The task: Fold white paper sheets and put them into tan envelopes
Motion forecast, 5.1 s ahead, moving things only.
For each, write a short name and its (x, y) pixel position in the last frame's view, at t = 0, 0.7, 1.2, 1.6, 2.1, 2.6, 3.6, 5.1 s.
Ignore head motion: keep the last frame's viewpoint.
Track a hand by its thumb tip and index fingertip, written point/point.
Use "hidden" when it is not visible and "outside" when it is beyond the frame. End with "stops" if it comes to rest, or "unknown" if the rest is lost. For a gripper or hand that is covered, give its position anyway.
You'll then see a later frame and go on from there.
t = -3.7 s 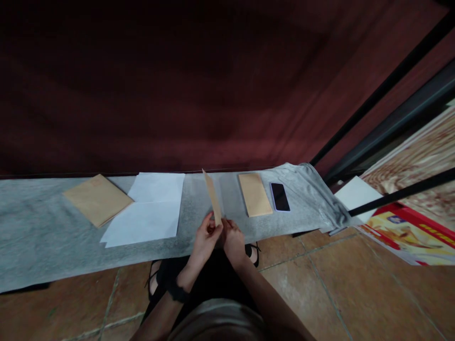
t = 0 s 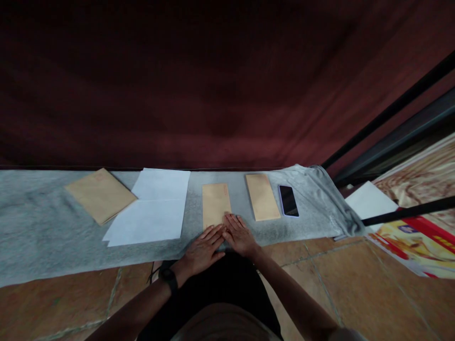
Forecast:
left hand: (224, 254)/(229, 235) (231, 209)/(231, 198) (225, 225)/(228, 211) (218, 252)/(222, 232) (217, 253)/(221, 233) (217, 249)/(221, 230) (228, 208)/(227, 195) (210, 223)/(212, 228)
right hand: (225, 235)/(223, 218) (229, 249)/(226, 231) (230, 247)/(227, 231) (221, 252)/(224, 232) (218, 250)/(222, 232) (223, 246)/(224, 230) (229, 245)/(226, 230) (240, 234)/(234, 223)

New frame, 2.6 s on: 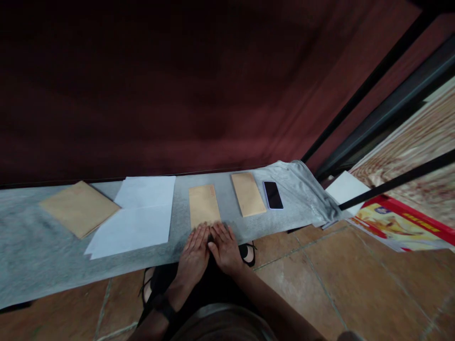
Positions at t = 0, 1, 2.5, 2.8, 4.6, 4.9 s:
tan envelope: (204, 209) (205, 209) (194, 205) (196, 211) (196, 210) (206, 197)
left hand: (206, 249)/(208, 230) (216, 208)/(214, 196) (197, 224)/(199, 228) (199, 230)/(206, 233) (194, 227)/(186, 216) (206, 223)/(202, 213)
right hand: (211, 245)/(212, 229) (217, 244)/(214, 229) (226, 231)/(220, 221) (211, 244)/(206, 231) (202, 245)/(207, 227) (213, 225)/(211, 220)

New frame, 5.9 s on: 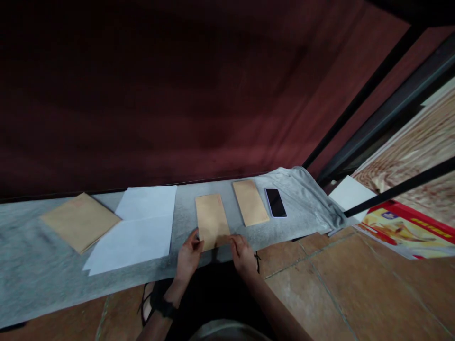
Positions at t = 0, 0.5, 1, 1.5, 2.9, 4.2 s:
left hand: (204, 241)/(200, 232) (225, 222)/(223, 210) (222, 218)/(223, 206) (213, 254)/(221, 239) (213, 259)/(218, 243) (210, 241)/(212, 241)
right hand: (230, 243)/(226, 240) (221, 257)/(219, 240) (223, 256)/(217, 242) (227, 251)/(224, 236) (225, 253)/(222, 238) (221, 250)/(215, 239)

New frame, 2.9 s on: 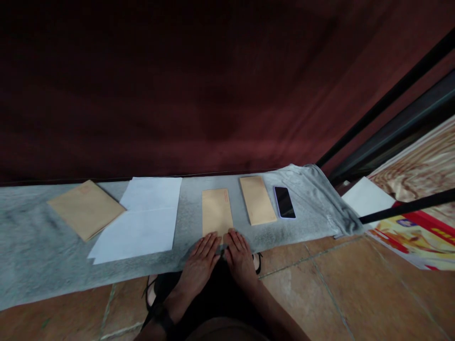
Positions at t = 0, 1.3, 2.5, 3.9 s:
left hand: (216, 256)/(221, 240) (213, 239)/(215, 238) (219, 239)/(220, 224) (214, 241)/(212, 226)

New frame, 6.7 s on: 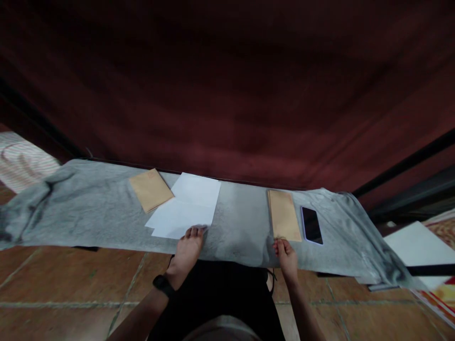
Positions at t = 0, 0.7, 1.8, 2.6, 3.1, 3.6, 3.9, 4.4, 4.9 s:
white paper sheet: (198, 213) (223, 237) (240, 219) (240, 219) (239, 222) stops
right hand: (279, 240)/(275, 245) (251, 243)/(251, 234) (239, 239)/(239, 228) (245, 235)/(251, 222) (249, 238)/(254, 224) (238, 207)/(237, 199) (242, 203)/(245, 194) (250, 213)/(253, 203) (255, 262)/(256, 242)

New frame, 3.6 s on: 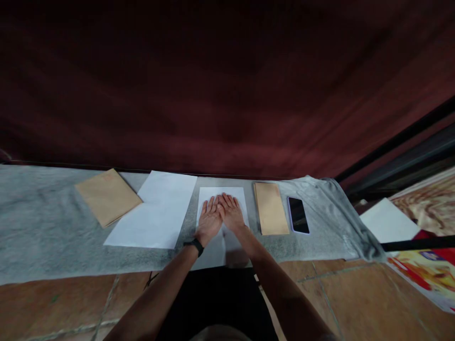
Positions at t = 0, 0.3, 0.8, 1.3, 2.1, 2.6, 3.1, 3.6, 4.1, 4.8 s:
white paper sheet: (222, 224) (222, 224) (223, 224) (222, 224) (228, 231) (226, 228) stops
left hand: (220, 213)/(222, 201) (216, 206)/(213, 193) (208, 220)/(208, 208) (194, 261)/(208, 251) (199, 242)/(201, 239) (199, 237)/(197, 224) (197, 237)/(196, 226) (224, 235)/(227, 217) (213, 230)/(207, 215) (222, 225)/(225, 211)
right hand: (221, 207)/(220, 197) (225, 201)/(228, 190) (235, 211)/(238, 200) (242, 264)/(243, 243) (253, 247)/(249, 241) (251, 241)/(253, 229) (251, 236)/(248, 225) (221, 229)/(221, 215) (233, 231)/(241, 216) (223, 222)/(224, 211)

